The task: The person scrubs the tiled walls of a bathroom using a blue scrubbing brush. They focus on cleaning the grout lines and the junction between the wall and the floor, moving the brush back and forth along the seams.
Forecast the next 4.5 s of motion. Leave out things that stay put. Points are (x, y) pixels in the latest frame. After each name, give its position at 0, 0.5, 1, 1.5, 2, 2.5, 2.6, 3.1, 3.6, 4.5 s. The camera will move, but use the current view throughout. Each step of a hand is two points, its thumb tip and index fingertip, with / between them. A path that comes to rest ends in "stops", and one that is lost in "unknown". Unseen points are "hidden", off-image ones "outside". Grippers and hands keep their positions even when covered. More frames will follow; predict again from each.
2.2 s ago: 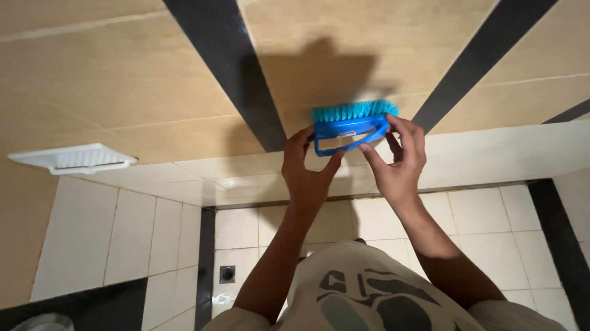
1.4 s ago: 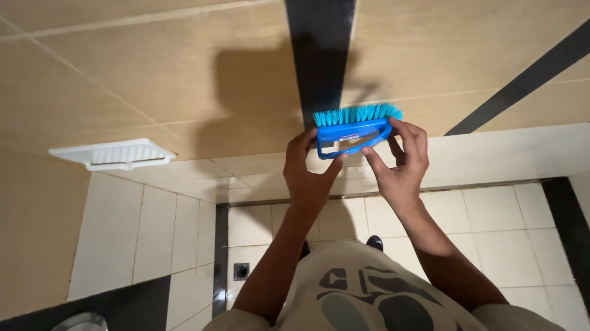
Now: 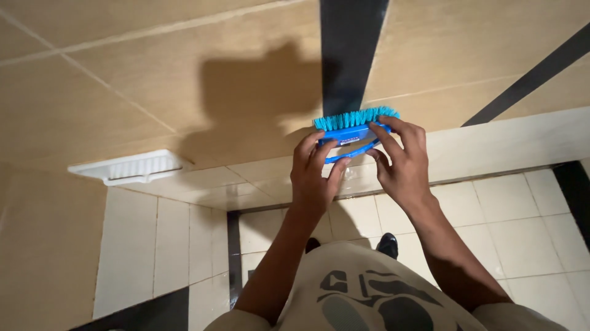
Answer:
blue scrubbing brush: (353, 132) (397, 126) (436, 120) (447, 118) (421, 123) (385, 129) (378, 130) (333, 139) (315, 141) (361, 132)
left hand: (349, 160)/(333, 141) (389, 152)/(379, 136) (426, 147)/(417, 130) (440, 144)/(431, 127) (414, 150)/(404, 131) (380, 156)/(366, 135) (372, 157)/(358, 137) (330, 164)/(314, 146) (312, 165)/(294, 146) (358, 156)/(344, 142)
right hand: (369, 150)/(372, 123) (412, 143)/(419, 115) (451, 137)/(462, 109) (461, 135)/(472, 108) (435, 140)/(444, 112) (400, 146)/(405, 119) (392, 147)/(397, 120) (349, 153)/(349, 128) (332, 156)/(330, 132) (378, 149)/(381, 121)

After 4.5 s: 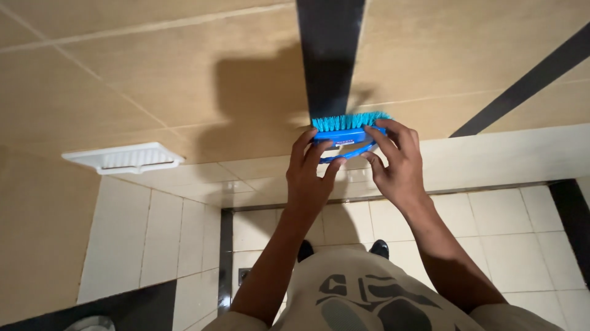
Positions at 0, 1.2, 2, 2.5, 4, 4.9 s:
blue scrubbing brush: (348, 136) (442, 127) (423, 130) (384, 132) (352, 134) (369, 107)
left hand: (344, 159)/(330, 145) (434, 151)/(425, 136) (417, 155)/(403, 139) (378, 156)/(363, 141) (344, 163)/(328, 138) (368, 140)/(349, 110)
right hand: (364, 153)/(367, 126) (453, 147)/(467, 120) (435, 148)/(446, 120) (399, 149)/(404, 123) (365, 150)/(382, 127) (377, 124)/(393, 96)

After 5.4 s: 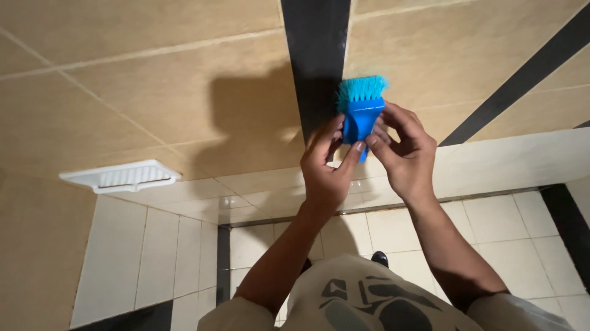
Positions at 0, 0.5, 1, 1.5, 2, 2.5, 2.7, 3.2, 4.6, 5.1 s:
blue scrubbing brush: (360, 113) (355, 129) (350, 139) (347, 146) (363, 142) (394, 138) (405, 138) (425, 136) (348, 147) (326, 150)
left hand: (360, 146)/(342, 117) (353, 154)/(337, 131) (350, 161)/(334, 140) (346, 167)/(331, 147) (362, 164)/(347, 145) (394, 161)/(378, 139) (405, 159)/(390, 138) (421, 158)/(408, 133) (338, 173)/(320, 151) (316, 177)/(304, 158)
right hand: (371, 137)/(382, 104) (363, 151)/(372, 124) (359, 158)/(366, 132) (355, 163)/(362, 140) (371, 160)/(378, 139) (402, 156)/(409, 137) (413, 155)/(420, 136) (422, 150)/(441, 128) (369, 160)/(383, 142) (338, 169)/(350, 145)

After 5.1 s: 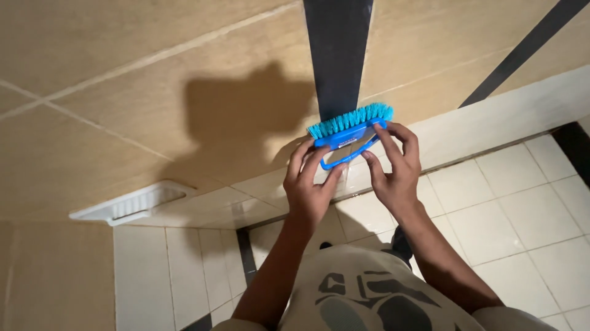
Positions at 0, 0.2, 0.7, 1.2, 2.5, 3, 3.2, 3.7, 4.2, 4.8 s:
blue scrubbing brush: (349, 134) (349, 135) (369, 127) (405, 115) (442, 103) (413, 113) (403, 117) (371, 128) (344, 138) (339, 148)
left hand: (344, 166)/(328, 147) (344, 167)/(327, 148) (365, 158)/(350, 143) (399, 145)/(388, 130) (440, 132)/(428, 116) (413, 142)/(400, 125) (402, 145)/(388, 128) (370, 156)/(356, 140) (345, 165)/(329, 148) (339, 172)/(324, 152)
right hand: (364, 152)/(376, 125) (356, 161)/(371, 124) (375, 153)/(390, 116) (413, 139)/(428, 101) (453, 125)/(467, 91) (425, 134)/(437, 101) (414, 138)/(425, 105) (384, 148)/(393, 117) (358, 157)/(364, 127) (357, 162)/(354, 135)

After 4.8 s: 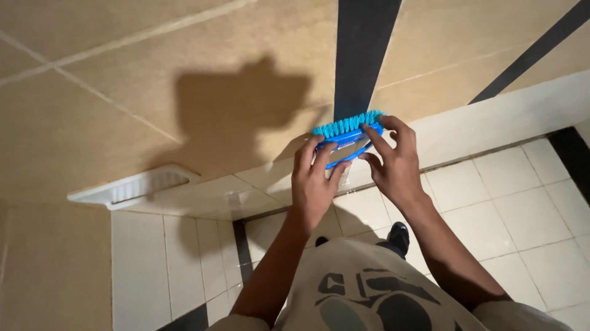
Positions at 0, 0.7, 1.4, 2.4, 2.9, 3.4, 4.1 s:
blue scrubbing brush: (348, 138) (347, 146) (347, 140) (357, 128) (387, 119) (429, 107) (489, 89)
left hand: (347, 163)/(333, 142) (345, 170)/(332, 149) (345, 164)/(333, 146) (357, 156)/(343, 135) (385, 148)/(373, 127) (425, 136)/(417, 114) (484, 117)/(478, 96)
right hand: (365, 154)/(364, 126) (361, 162)/(358, 136) (362, 156)/(362, 132) (370, 146)/(373, 120) (402, 138)/(405, 112) (441, 126)/(449, 99) (498, 109)/(511, 83)

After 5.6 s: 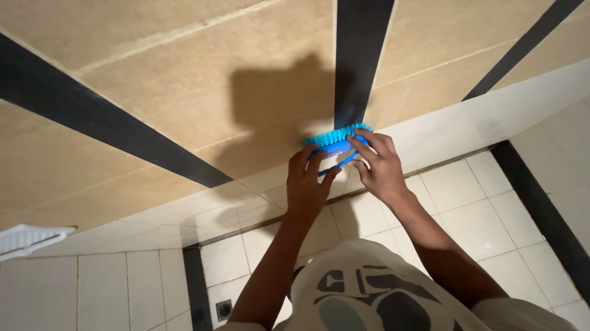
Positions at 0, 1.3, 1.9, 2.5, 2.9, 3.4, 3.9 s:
blue scrubbing brush: (337, 147) (315, 148) (268, 163) (228, 176) (227, 177) (247, 167) (280, 154)
left hand: (337, 170)/(324, 154) (317, 173)/(303, 154) (273, 190)/(255, 163) (233, 202)/(212, 177) (232, 202)/(212, 178) (254, 193)/(233, 167) (284, 181)/(270, 155)
right hand: (351, 163)/(348, 138) (332, 165)/(326, 141) (288, 181)/(273, 157) (251, 192)/(230, 171) (249, 193)/(227, 174) (268, 183)/(249, 164) (298, 171)/(285, 150)

